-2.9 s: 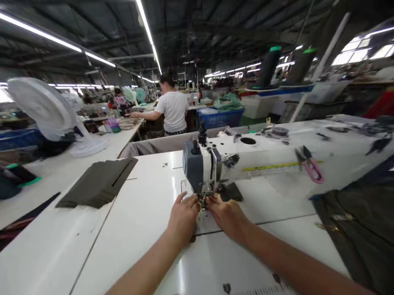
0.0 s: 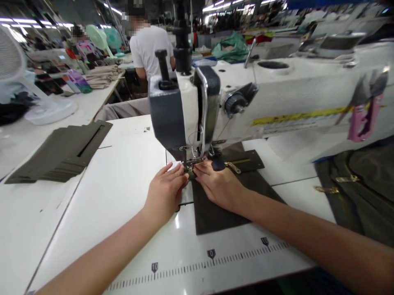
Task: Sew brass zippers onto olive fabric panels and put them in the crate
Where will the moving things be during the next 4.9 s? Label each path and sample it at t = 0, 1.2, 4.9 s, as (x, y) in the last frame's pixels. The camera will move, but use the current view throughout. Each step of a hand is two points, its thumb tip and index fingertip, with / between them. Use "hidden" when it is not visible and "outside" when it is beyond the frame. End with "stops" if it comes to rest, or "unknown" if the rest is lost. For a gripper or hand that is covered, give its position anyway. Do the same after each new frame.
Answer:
left hand: (185, 181)/(191, 180) (183, 174)/(188, 176) outside

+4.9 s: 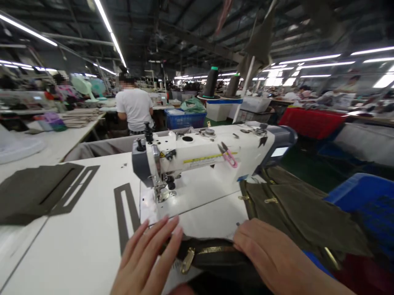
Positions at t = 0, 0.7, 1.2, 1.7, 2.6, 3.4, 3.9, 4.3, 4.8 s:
olive fabric panel with brass zipper: (209, 262) (200, 236) (189, 226) (219, 247) (202, 227) (197, 229) (193, 229) (194, 230) (195, 232)
olive slotted zipper facing strip: (126, 215) (126, 215) (126, 215) (126, 215) (126, 215) (126, 215) (126, 215) (128, 264) (126, 273)
left hand: (175, 277)/(179, 237) (183, 230)/(173, 257) (165, 221)/(162, 243) (172, 214)/(168, 238) (187, 261)/(173, 208) (177, 243)/(179, 244) (181, 268)/(171, 212) outside/(141, 256) (128, 247)/(141, 234)
right hand: (247, 250)/(234, 255) (224, 206)/(227, 202) (212, 212)/(206, 211) (222, 206)/(229, 209) (207, 199)/(201, 192) (182, 218)/(171, 207) (174, 226)/(168, 208) (172, 229)/(168, 207) (176, 226)/(168, 211)

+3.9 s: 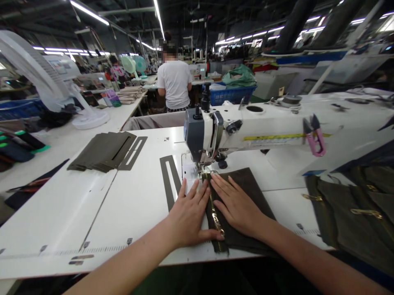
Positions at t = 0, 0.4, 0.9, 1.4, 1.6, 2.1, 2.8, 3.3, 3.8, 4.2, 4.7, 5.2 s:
olive fabric panel with brass zipper: (240, 211) (239, 212) (240, 214) (242, 215) (244, 214) (239, 211) (243, 216) (241, 214) (239, 210) (240, 213) (238, 207) (234, 192)
olive slotted zipper facing strip: (171, 182) (183, 223) (179, 231) (209, 222) (210, 221) (200, 221) (207, 223) (210, 222) (197, 216) (201, 219) (209, 216) (209, 206)
left hand: (227, 242)/(214, 188) (183, 290)/(186, 217) (177, 207)/(187, 200) (203, 198)/(208, 193) (205, 197)/(207, 195) (205, 195)/(208, 187) (201, 197)/(211, 192) (202, 197)/(209, 194) (201, 197)/(209, 186) (201, 194)/(209, 189) (203, 194)/(208, 187) (201, 184)/(206, 181)
right hand: (216, 201)/(209, 183) (213, 204)/(210, 182) (218, 201)/(210, 186) (220, 204)/(207, 188) (220, 203)/(208, 185) (211, 197)/(205, 178) (221, 203)/(208, 185) (216, 197)/(208, 180) (212, 192)/(206, 175) (214, 202)/(210, 182) (218, 201)/(205, 184) (216, 189)/(202, 175)

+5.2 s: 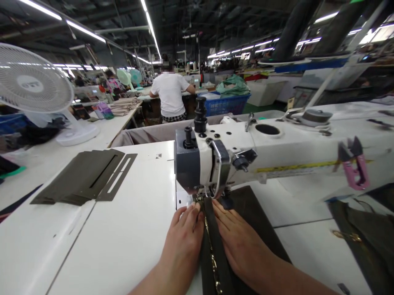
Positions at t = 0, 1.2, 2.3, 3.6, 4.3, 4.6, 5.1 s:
olive fabric panel with brass zipper: (245, 238) (250, 250) (242, 230) (240, 220) (234, 208) (234, 211) (235, 212)
olive slotted zipper facing strip: (212, 248) (216, 262) (216, 244) (211, 223) (207, 211) (205, 212) (204, 208)
left hand: (201, 224)/(207, 215) (202, 224)/(207, 217) (202, 229)/(208, 223) (201, 226)/(208, 219) (192, 225)/(205, 209) (200, 228)/(192, 241) (207, 235)/(208, 234)
right hand: (220, 231)/(201, 209) (220, 233)/(205, 213) (219, 244)/(206, 222) (222, 264)/(211, 252) (210, 225)/(208, 218) (211, 203)/(207, 209) (209, 202)/(208, 209)

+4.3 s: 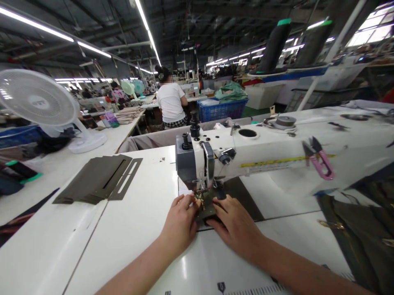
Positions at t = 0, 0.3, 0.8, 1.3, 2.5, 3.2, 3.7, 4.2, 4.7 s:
olive fabric panel with brass zipper: (229, 202) (229, 204) (231, 205) (228, 203) (232, 199) (229, 195) (228, 192) (226, 190) (226, 189)
olive slotted zipper facing strip: (206, 205) (204, 206) (203, 203) (205, 205) (206, 205) (205, 203) (205, 199) (201, 198) (201, 197)
left hand: (193, 218)/(204, 204) (199, 219)/(194, 231) (206, 224)/(208, 225) (206, 228)/(206, 232) (200, 226)/(207, 222) (198, 214)/(205, 209) (198, 206)/(203, 204) stops
right hand: (208, 217)/(207, 211) (210, 199)/(206, 204) (207, 198)/(208, 204) (211, 196)/(209, 200) (217, 223)/(205, 218) (213, 219)/(209, 220) (213, 210)/(204, 209) (207, 203)/(202, 201) (207, 199)/(203, 200)

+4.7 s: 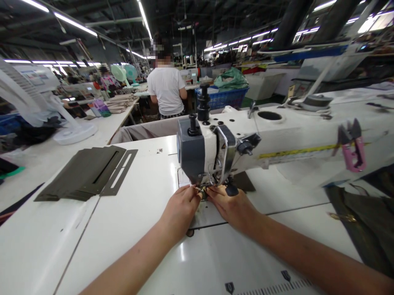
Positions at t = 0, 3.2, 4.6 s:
olive fabric panel with brass zipper: (233, 183) (252, 227) (244, 225)
olive slotted zipper facing strip: (204, 192) (241, 198) (243, 189)
left hand: (202, 199)/(204, 196) (205, 210)/(209, 205) (206, 204)/(206, 199)
right hand: (211, 194)/(206, 194) (239, 177)/(240, 176) (211, 205)/(206, 192)

